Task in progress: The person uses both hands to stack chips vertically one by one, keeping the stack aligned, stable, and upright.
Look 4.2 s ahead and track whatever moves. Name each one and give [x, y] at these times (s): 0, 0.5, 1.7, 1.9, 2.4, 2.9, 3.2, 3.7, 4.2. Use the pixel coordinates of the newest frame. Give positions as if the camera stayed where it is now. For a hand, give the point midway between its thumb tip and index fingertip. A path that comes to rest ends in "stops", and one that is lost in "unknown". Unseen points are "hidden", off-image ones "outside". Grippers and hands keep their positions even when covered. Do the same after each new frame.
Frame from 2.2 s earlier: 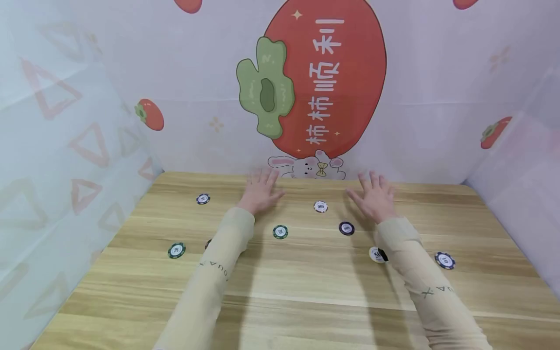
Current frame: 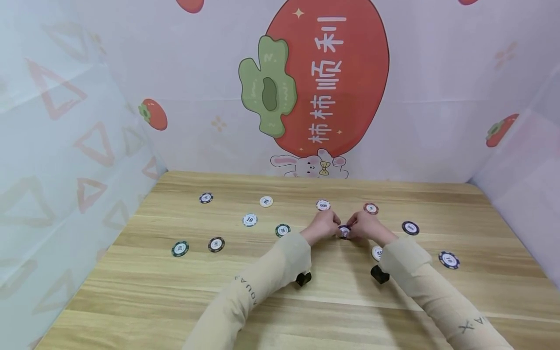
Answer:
purple 500 poker chip: [345, 231] [339, 238] [319, 267] [317, 272] [314, 279] stops
left hand: [338, 231] [331, 240] [313, 270] [310, 275] [307, 280] [307, 282] [309, 282] stops
right hand: [345, 233] [339, 242] [321, 271] [317, 277] [314, 281] [348, 265] [359, 262] [373, 260] [374, 259]

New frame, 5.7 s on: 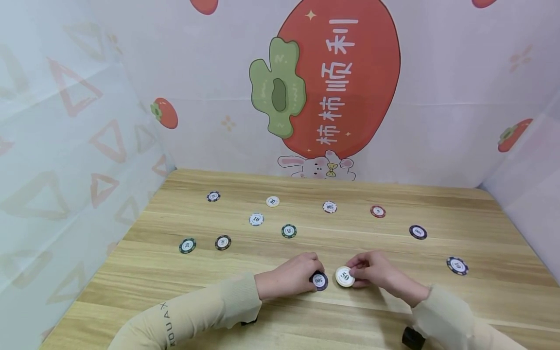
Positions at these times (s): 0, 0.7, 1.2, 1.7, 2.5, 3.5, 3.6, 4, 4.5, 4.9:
white 50 poker chip: [345, 277] [329, 277] [322, 279] stops
right hand: [345, 275] [330, 277] [322, 278] [322, 280] [330, 275] [391, 252] [398, 250] [429, 253] [448, 259] [448, 260]

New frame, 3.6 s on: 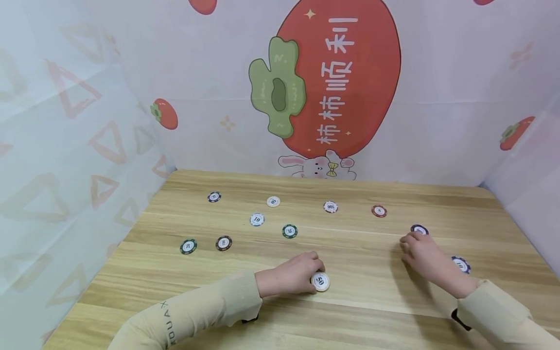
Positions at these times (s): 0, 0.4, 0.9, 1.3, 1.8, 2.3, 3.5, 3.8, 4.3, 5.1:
blue 10 poker chip: [461, 264] [458, 262] [456, 260] [455, 262] [448, 262] [430, 268] [376, 269] [366, 270] [348, 276] [329, 279]
right hand: [399, 250] [431, 253] [450, 258] [450, 260] [439, 261] [424, 263] [375, 263] [365, 266] [348, 272] [330, 277]

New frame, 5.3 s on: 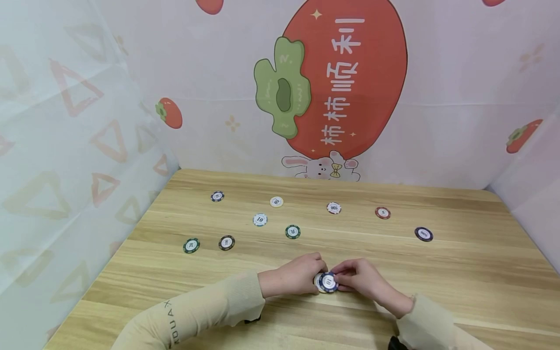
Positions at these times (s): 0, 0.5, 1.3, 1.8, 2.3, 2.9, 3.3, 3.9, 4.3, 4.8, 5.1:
purple 500 poker chip: [423, 233] [423, 233] [423, 233] [423, 233] [423, 233] [422, 235] [421, 236] [422, 238] [423, 240] [416, 244] [405, 248]
right hand: [329, 279] [325, 279] [342, 268] [370, 247] [391, 240] [411, 236] [417, 236] [416, 237] [418, 236] [411, 240] [401, 243]

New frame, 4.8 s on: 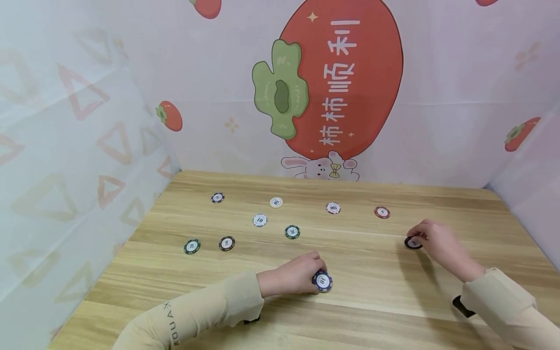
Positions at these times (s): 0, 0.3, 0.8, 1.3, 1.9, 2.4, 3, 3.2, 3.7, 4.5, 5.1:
purple 500 poker chip: [414, 242] [403, 246] [391, 251] [380, 256] [371, 261] [361, 263] [351, 266] [347, 267] [339, 274] [328, 279] [323, 280]
right hand: [409, 239] [400, 242] [390, 247] [380, 253] [372, 258] [362, 261] [352, 263] [349, 266] [340, 272] [329, 278] [326, 279]

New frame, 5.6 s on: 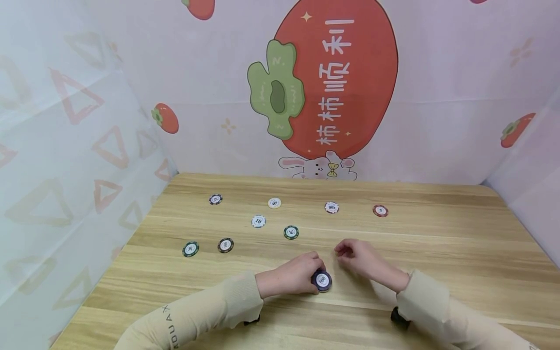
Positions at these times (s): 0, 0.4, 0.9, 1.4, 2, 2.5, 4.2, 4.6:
red poker chip: [380, 210] [380, 210] [380, 210] [379, 211] [377, 212] [379, 215] [360, 249] [352, 261]
right hand: [333, 257] [346, 234] [357, 215] [367, 210] [375, 212] [378, 213] [353, 248] [345, 256]

